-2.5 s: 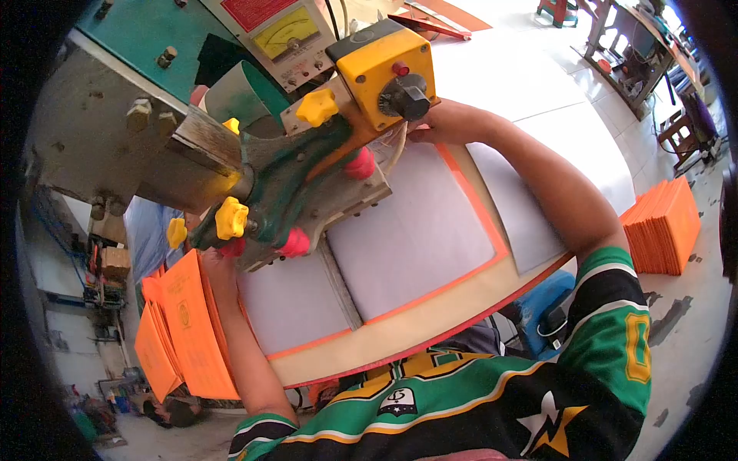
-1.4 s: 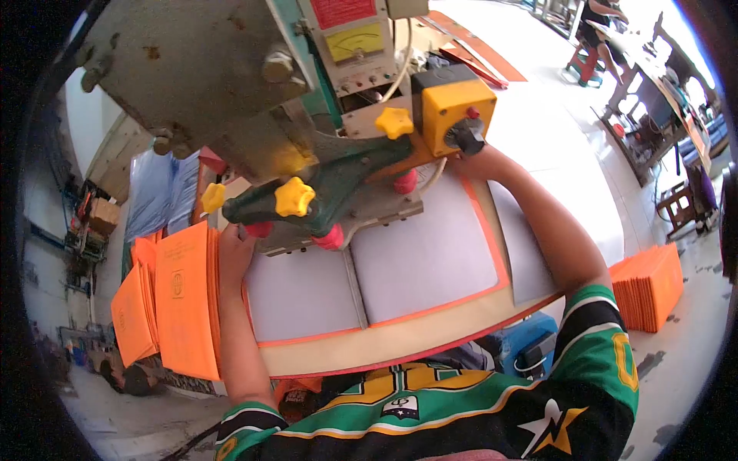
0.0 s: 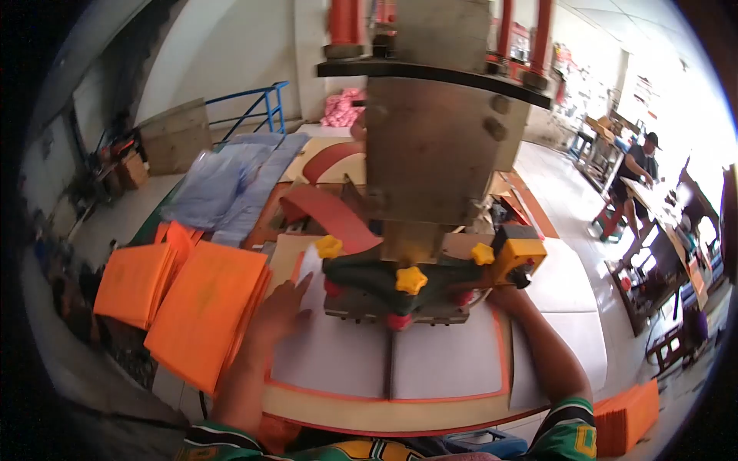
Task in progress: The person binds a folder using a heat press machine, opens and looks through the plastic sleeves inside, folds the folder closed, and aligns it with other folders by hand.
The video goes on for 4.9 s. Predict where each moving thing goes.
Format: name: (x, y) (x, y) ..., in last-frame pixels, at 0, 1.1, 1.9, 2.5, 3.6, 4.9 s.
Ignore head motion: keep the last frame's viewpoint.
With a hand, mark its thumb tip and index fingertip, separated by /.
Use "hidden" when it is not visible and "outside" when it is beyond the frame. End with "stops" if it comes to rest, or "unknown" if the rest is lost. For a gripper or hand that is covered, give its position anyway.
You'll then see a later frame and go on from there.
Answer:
orange folder with clear plastic sleeves: (391, 328) (395, 335) (405, 339) (404, 341) (400, 339) (394, 374)
left hand: (307, 315)/(305, 277) (308, 257)/(307, 252) (319, 253)/(310, 250) (319, 253)/(313, 250) (320, 251)/(315, 246) (313, 281)/(300, 278)
right hand: (488, 283)/(482, 271) (490, 290)/(487, 281) (516, 275)/(517, 263) (509, 278)/(511, 265) (499, 270)/(500, 261) (477, 287)/(475, 274)

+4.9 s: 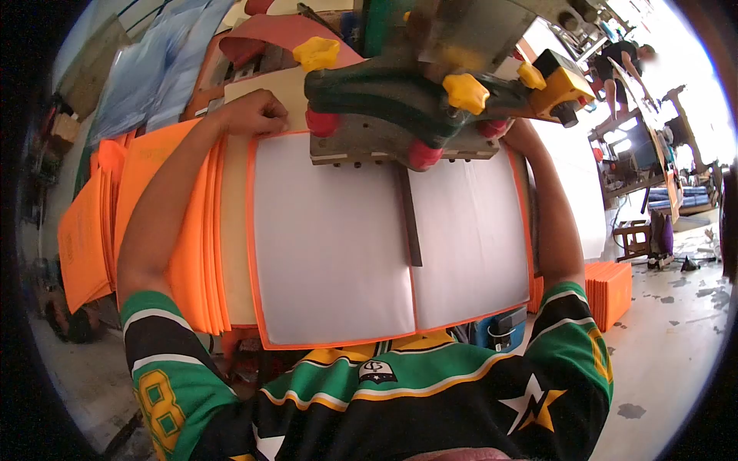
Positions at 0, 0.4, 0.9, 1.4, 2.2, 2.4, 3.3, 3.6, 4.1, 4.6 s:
orange folder with clear plastic sleeves: (406, 228) (402, 225) (402, 226) (402, 226) (402, 226) (405, 227) (406, 263) (407, 265) (415, 287) (406, 291)
left hand: (281, 127)/(263, 129) (291, 130)/(270, 133) (240, 115)/(232, 121) (185, 116)/(187, 127) (216, 373)/(204, 350) (232, 369)/(221, 347) (289, 380)/(280, 346) (293, 359)/(278, 328) (308, 386)/(310, 361) (287, 382)/(288, 362)
right hand: (488, 119)/(483, 103) (486, 122)/(479, 111) (534, 103)/(527, 97) (524, 115)/(522, 111) (545, 235)/(544, 219) (535, 270)/(538, 256) (551, 324)/(543, 322) (558, 325)/(544, 291) (558, 330)/(552, 295) (546, 344)/(540, 298)

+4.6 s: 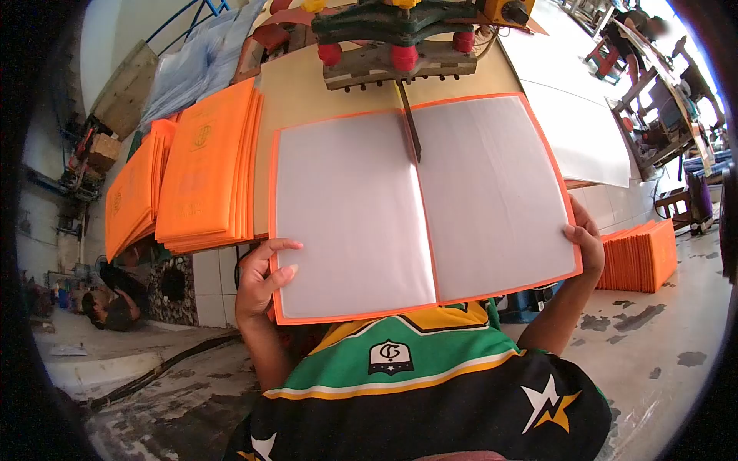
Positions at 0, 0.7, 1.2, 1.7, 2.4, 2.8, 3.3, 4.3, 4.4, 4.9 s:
orange folder with clear plastic sleeves: (422, 205) (424, 212) (427, 215) (430, 214) (451, 205) (504, 194) (509, 189) (548, 164) (548, 161) (600, 161)
left hand: (290, 271)/(296, 251) (294, 275)/(300, 252) (278, 276)/(284, 256) (295, 280)/(304, 261) (320, 273)/(331, 257) (350, 258)/(358, 234) (370, 265)/(376, 240) (408, 265)/(419, 245) (409, 264)/(420, 244) (414, 269)/(426, 248)
right hand: (572, 231)/(556, 191) (565, 229)/(552, 200) (579, 231)/(566, 185) (563, 225)/(556, 193) (589, 217)/(582, 183) (636, 210)/(627, 177) (632, 253)/(629, 230) (669, 204)/(660, 193) (664, 199)/(656, 188) (696, 259)/(688, 238)

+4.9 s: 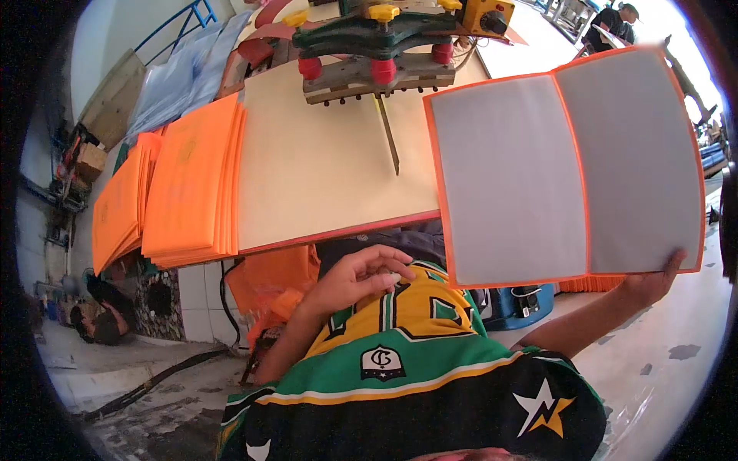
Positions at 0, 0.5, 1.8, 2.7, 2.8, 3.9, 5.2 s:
orange folder with clear plastic sleeves: (578, 168) (592, 150) (387, 90) (385, 87) (392, 85) (385, 98) (373, 101)
left hand: (395, 282)/(406, 261) (432, 261)/(439, 230) (226, 257)/(220, 237) (229, 223)/(218, 205) (232, 213)/(214, 200) (254, 219)/(253, 215) (252, 220)/(247, 211)
right hand: (680, 256)/(672, 237) (681, 260)/(685, 247) (549, 208)/(548, 195) (515, 153)/(512, 144) (520, 154)/(516, 144) (523, 155)/(512, 145) (521, 156)/(508, 147)

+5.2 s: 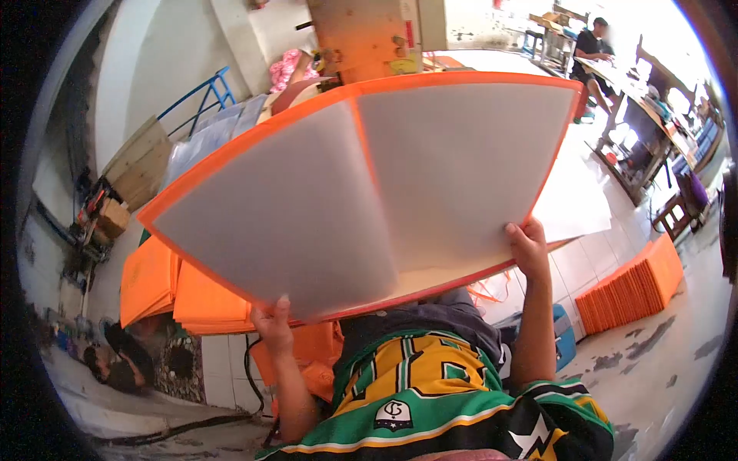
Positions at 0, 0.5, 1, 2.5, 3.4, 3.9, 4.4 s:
orange folder with clear plastic sleeves: (378, 196) (369, 199) (366, 198) (382, 193) (382, 190) (381, 192) (338, 192)
left hand: (281, 299)/(276, 291) (279, 297)/(276, 287) (280, 300)/(265, 282) (289, 297)/(283, 291) (268, 303)/(274, 308) (268, 305)/(274, 309) (225, 331)/(238, 327)

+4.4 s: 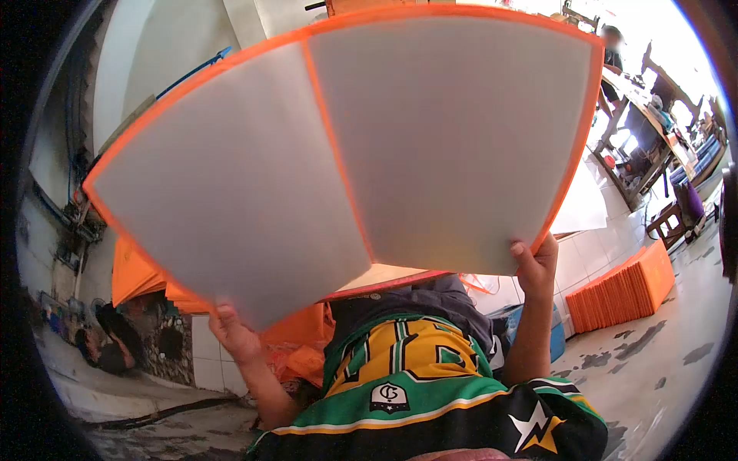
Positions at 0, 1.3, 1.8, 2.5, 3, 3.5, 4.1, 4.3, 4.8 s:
orange folder with clear plastic sleeves: (343, 167) (316, 232) (375, 176) (376, 184) (373, 193) (370, 198) (375, 199) stops
left hand: (219, 307)/(232, 304) (268, 307)/(273, 292) (325, 237)/(321, 224) (285, 219)/(288, 191) (286, 230)/(280, 198) (287, 233)/(291, 202) (297, 245)/(294, 207) stops
right hand: (516, 246)/(513, 231) (442, 252)/(417, 256) (456, 210)/(447, 181) (501, 148)/(463, 145) (498, 163)/(463, 152) (506, 171)/(471, 150) stops

